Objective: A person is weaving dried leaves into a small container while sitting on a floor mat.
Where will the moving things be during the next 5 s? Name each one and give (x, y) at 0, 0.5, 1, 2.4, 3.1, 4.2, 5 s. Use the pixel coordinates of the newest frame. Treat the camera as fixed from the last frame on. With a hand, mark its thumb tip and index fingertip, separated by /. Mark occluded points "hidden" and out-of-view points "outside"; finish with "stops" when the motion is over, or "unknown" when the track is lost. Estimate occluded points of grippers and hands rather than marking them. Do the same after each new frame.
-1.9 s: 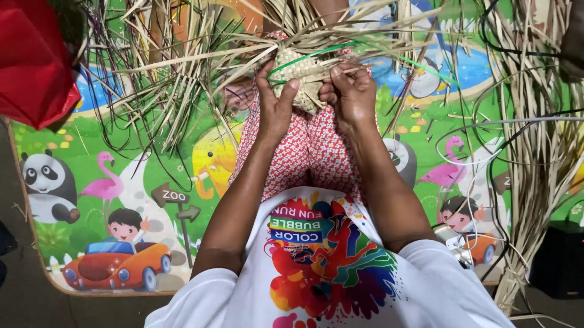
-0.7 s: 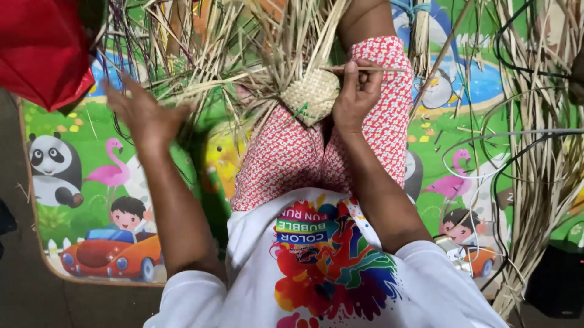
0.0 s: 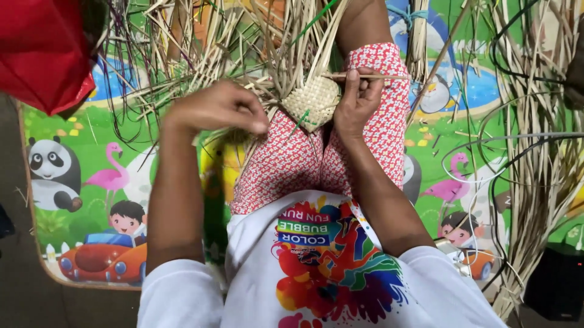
thin wooden weaving stick: (370, 77) (370, 76) (369, 76) (347, 76) (353, 84) (346, 73) (356, 74)
green leaf strip: (301, 119) (302, 119) (305, 119) (303, 112) (303, 112) (296, 112) (295, 100)
left hand: (261, 133)/(263, 127) (292, 95)/(281, 63) (285, 114)/(288, 92) (305, 98)/(310, 87) (308, 94)/(307, 88) (300, 100)/(319, 74) (273, 120)/(275, 130)
right hand: (354, 72)/(357, 69) (355, 71)/(358, 69) (357, 71)/(360, 69) (344, 79)/(351, 76) (324, 92)/(325, 85) (328, 83)/(336, 78) (331, 81)/(335, 80)

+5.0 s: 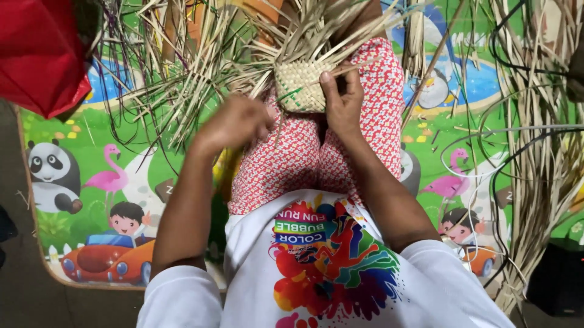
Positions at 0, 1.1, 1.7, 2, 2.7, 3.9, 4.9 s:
thin wooden weaving stick: (351, 67) (354, 69) (351, 70) (345, 71) (351, 75) (352, 81) (328, 79)
green leaf strip: (289, 95) (292, 92) (312, 87) (309, 89) (289, 94) (292, 97) (299, 99)
left hand: (267, 116)/(271, 126) outside (291, 101)/(297, 97) (288, 100)/(293, 98) (283, 96)/(280, 100) (295, 95)/(288, 98) (301, 105)/(294, 104)
right hand: (325, 74)/(330, 74) (327, 75)/(331, 79) (329, 73)/(324, 78) (307, 79)/(319, 81) (330, 77)/(327, 81) (332, 86)/(331, 83) (312, 89)/(316, 94)

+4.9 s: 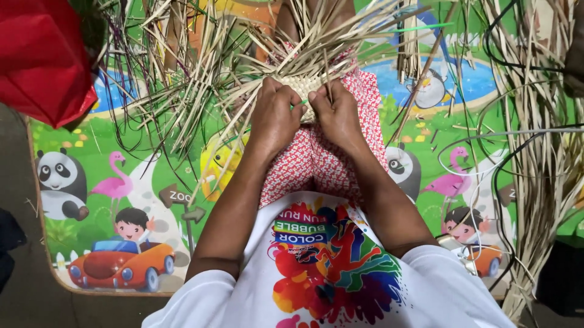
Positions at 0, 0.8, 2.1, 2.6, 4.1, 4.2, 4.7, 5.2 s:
thin wooden weaving stick: (328, 84) hidden (352, 81) (354, 81) (341, 108) (332, 109) (311, 117) (320, 119)
green leaf strip: (299, 104) (356, 75) (354, 79) (363, 80) (288, 94) (288, 94) (284, 106) (289, 108)
left hand: (302, 109)/(295, 108) (301, 132)/(292, 111) (317, 94)/(291, 93) (313, 94)/(288, 96) (268, 94)/(269, 91) (267, 95)/(270, 93) (166, 132)/(100, 128) (307, 92)/(293, 12)
right hand: (312, 93)/(316, 99) (429, 41)/(421, 52) (355, 77)/(351, 83) (359, 77)/(359, 81) (371, 88)/(356, 87) (352, 91)/(336, 90) (322, 100)/(307, 103) (332, 107)/(313, 110)

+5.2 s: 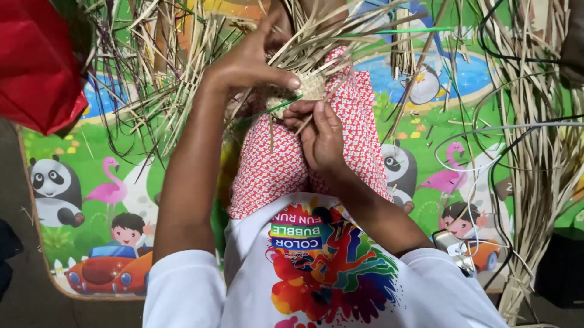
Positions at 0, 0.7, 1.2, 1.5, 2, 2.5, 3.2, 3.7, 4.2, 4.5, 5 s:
small woven leaf basket: (294, 94) (292, 97) (291, 99) (292, 99) (291, 99) (292, 101) (305, 98) (293, 99) (306, 88) (303, 83) (301, 83)
thin wooden weaving stick: (310, 117) (346, 93) (352, 90) (355, 86) (347, 79) (340, 72) (336, 73) (332, 74) (346, 78) (347, 52) (343, 55)
green leaf strip: (278, 107) (282, 105) (282, 106) (282, 107) (281, 107) (283, 110) (288, 106) (278, 107) (285, 92) (274, 95) (278, 87)
left hand: (295, 90)/(278, 9) (292, 92)/(294, 70) (290, 93)/(296, 81) (291, 93)/(291, 72) (289, 92)/(294, 77) (293, 93)/(283, 71) (292, 89)/(291, 81) (289, 67)/(275, 65) (297, 35)/(289, 32) (247, 88)/(235, 103) (323, 31)/(314, 38)
right hand: (322, 104)/(303, 108) (331, 93)/(335, 85) (337, 89)/(340, 80) (336, 86)/(339, 79) (327, 85)/(323, 83) (329, 79)/(331, 73) (328, 82)/(327, 60) (307, 87)/(311, 86) (324, 83)/(332, 68) (324, 65)/(330, 62) (319, 64)/(326, 53)

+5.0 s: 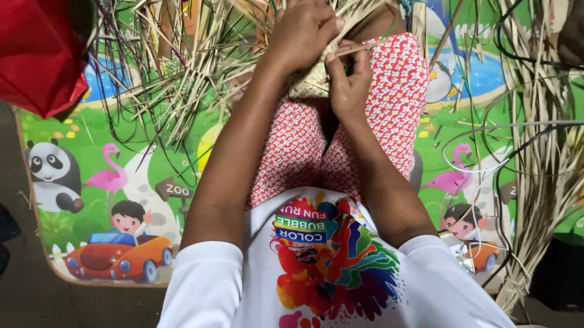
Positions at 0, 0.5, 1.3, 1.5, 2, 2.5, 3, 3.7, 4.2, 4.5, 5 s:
thin wooden weaving stick: (356, 48) (358, 35) (356, 36) (353, 39) (352, 39) (353, 40) (347, 40) (347, 40) (350, 43) (352, 44) (353, 49)
green leaf strip: (288, 78) (292, 71) (224, 45) (292, 70) (268, 88) (294, 76) (288, 78) (297, 71) stops
left hand: (338, 23)/(328, 30) (287, 98)/(284, 83) (268, 49)/(259, 45) (137, 105)/(111, 84) (204, 150)/(200, 143) (163, 140)/(155, 122) (207, 149)/(205, 141) (291, 81)/(291, 83) (287, 80)/(287, 84) stops

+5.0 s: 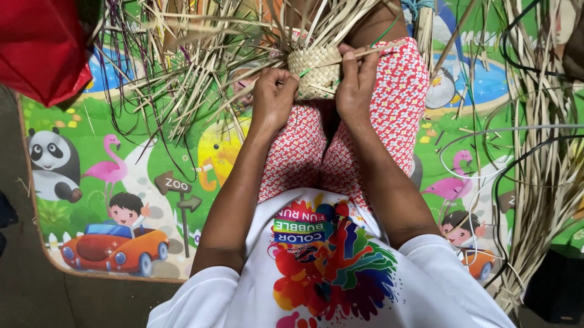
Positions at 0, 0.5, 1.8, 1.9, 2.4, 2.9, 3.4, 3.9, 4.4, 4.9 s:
small woven leaf basket: (314, 73) (313, 75) (318, 90) (320, 93) (326, 87) (323, 88) (322, 87) (324, 90) stops
green leaf strip: (304, 73) (312, 68) (314, 91) (326, 85) (361, 61) (345, 73) (360, 64) (366, 60) (363, 60) (338, 76)
left hand: (295, 78)/(294, 86) (299, 80)/(291, 85) (314, 76)/(299, 70) (304, 72)/(302, 70) (319, 73)/(312, 61) (321, 75)/(305, 70) (317, 76)/(306, 69) (321, 75)/(313, 71) (327, 88)/(327, 70) (326, 91)/(311, 79)
right hand: (350, 56)/(352, 53) (349, 62)/(352, 56) (334, 80)/(339, 82) (351, 68)/(352, 70) (384, 46)/(385, 50) (353, 71)/(359, 74) (381, 48)/(380, 46) (366, 53)/(367, 58) (356, 59)/(356, 68) (349, 60)/(347, 65)

